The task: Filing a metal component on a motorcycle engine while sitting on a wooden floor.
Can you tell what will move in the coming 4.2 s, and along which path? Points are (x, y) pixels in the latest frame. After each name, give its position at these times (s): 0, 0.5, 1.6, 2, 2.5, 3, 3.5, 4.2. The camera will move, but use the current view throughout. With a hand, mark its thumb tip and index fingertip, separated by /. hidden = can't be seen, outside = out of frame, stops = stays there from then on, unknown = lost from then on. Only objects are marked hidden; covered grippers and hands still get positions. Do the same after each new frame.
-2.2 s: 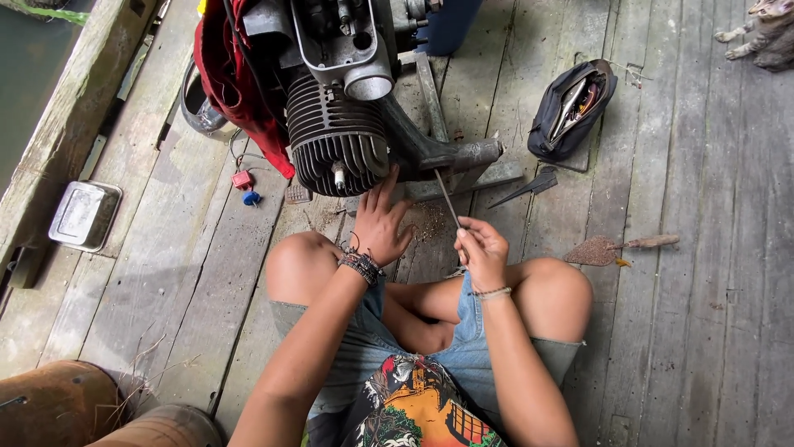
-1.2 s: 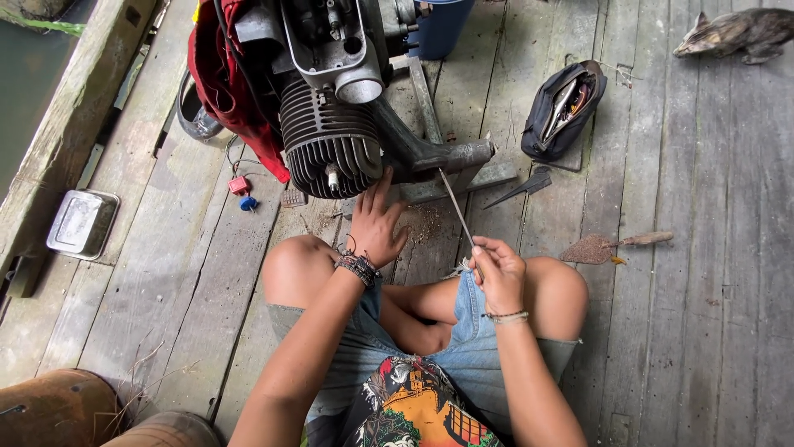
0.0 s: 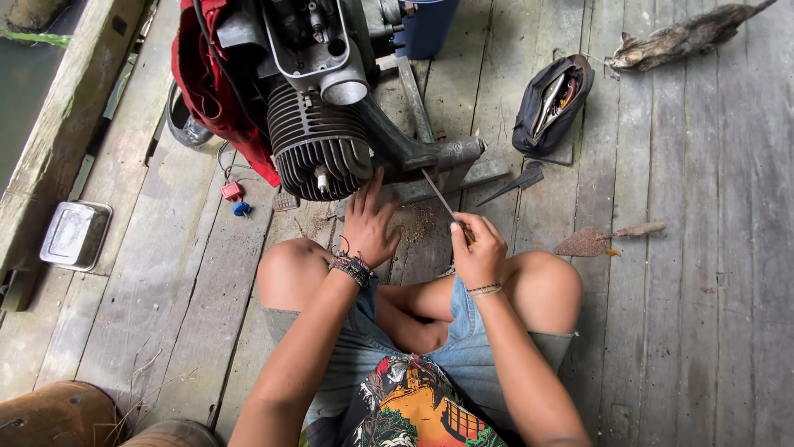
right hand: (455, 226)/(454, 217) (475, 245)/(471, 235) (472, 237)/(469, 228) (466, 225)/(464, 216) (459, 223)/(455, 216) (456, 237)/(454, 232) (456, 225)/(454, 218) (460, 211)/(457, 205)

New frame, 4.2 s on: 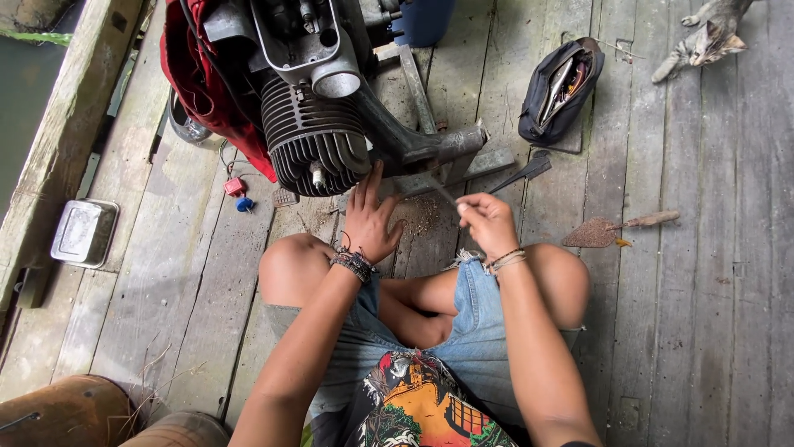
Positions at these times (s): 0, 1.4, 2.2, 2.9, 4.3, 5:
slender metal hand file: (452, 202) (460, 201) (436, 223) (416, 221) (425, 221) (420, 205)
right hand: (463, 206)/(459, 200) (474, 207)/(469, 200) (448, 234)/(444, 228) (420, 243)/(413, 235) (433, 236)/(418, 233) (427, 221)/(418, 220)

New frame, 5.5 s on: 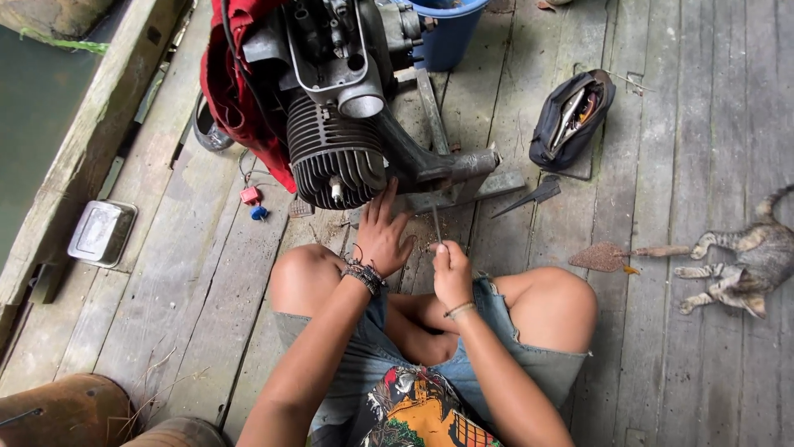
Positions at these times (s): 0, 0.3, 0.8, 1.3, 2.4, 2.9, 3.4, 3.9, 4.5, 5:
slender metal hand file: (438, 232) (430, 211) (433, 203) (471, 214) (434, 228) (438, 230) (434, 235) (442, 241) (458, 224) (461, 210)
right hand: (442, 249)/(430, 250) (438, 217)/(425, 219) (439, 205)/(431, 217) (490, 220)/(479, 226) (439, 240)/(428, 247) (444, 249)/(430, 256) (439, 252)/(426, 261) (449, 257)/(437, 264) (469, 240)/(459, 248) (472, 219)/(467, 230)

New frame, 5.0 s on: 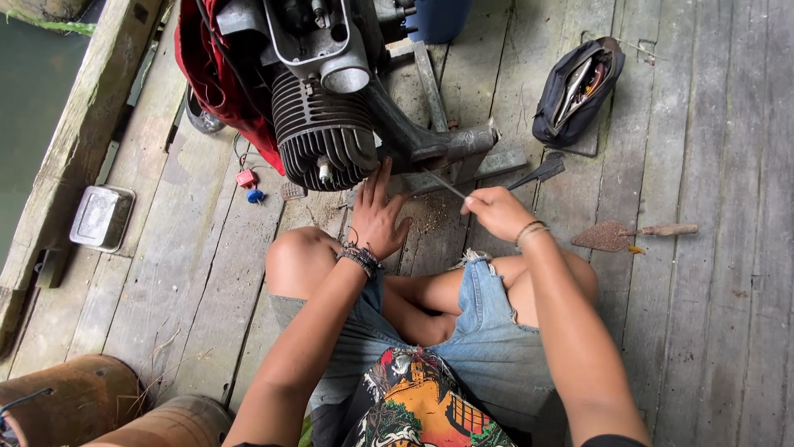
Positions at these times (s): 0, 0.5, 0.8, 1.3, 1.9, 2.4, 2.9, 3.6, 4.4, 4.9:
slender metal hand file: (459, 194) (462, 193) (457, 186) (462, 181) (466, 183) (458, 184) (448, 183) (464, 198) (464, 212) (457, 200)
right hand: (471, 203)/(465, 215) (474, 204)/(469, 215) (464, 196)/(464, 207) (475, 188)/(480, 195) (482, 189)/(490, 197) (469, 193)/(478, 202) (458, 192)/(464, 203) (476, 212)/(476, 222) (473, 228)/(468, 239) (467, 211)/(462, 222)

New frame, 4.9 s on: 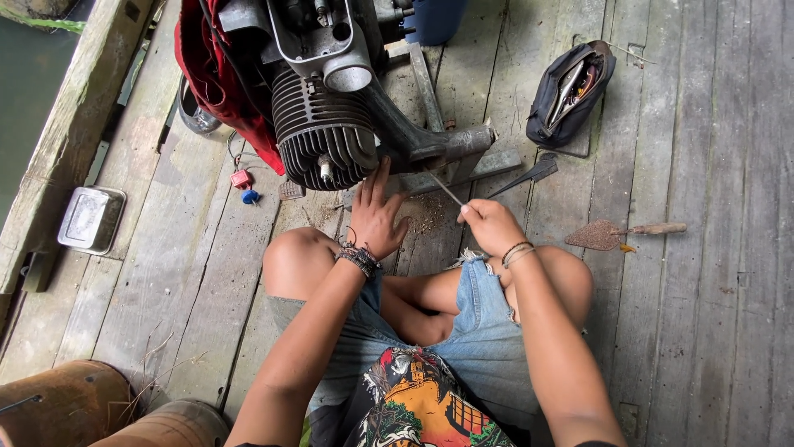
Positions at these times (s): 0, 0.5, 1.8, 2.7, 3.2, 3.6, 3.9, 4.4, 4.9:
slender metal hand file: (457, 200) (435, 188) (453, 184) (451, 187) (452, 193) (454, 190) (448, 201) (444, 208) (443, 211)
right hand: (467, 210)/(462, 222) (440, 194)/(440, 205) (464, 191)/(464, 203) (456, 198)/(459, 209) (458, 206)/(459, 217) (464, 201)/(463, 216) (460, 214)/(459, 230) (450, 220)/(451, 237) (447, 224)/(449, 242)

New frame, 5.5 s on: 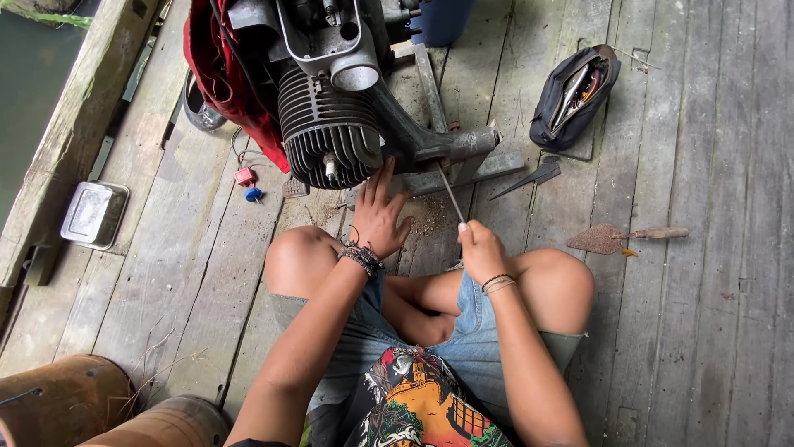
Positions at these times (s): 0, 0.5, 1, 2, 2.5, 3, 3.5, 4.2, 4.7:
slender metal hand file: (457, 209) (457, 208) (460, 217) (446, 186) (459, 177) (464, 198) (457, 205) (441, 198) (444, 198)
right hand: (463, 227)/(462, 244) (465, 227)/(461, 246) (467, 236)/(463, 254) (450, 194)/(451, 212) (467, 184)/(480, 202) (477, 209)/(491, 227) (467, 219)/(478, 236) (444, 205)/(452, 221) (449, 207)/(453, 222)

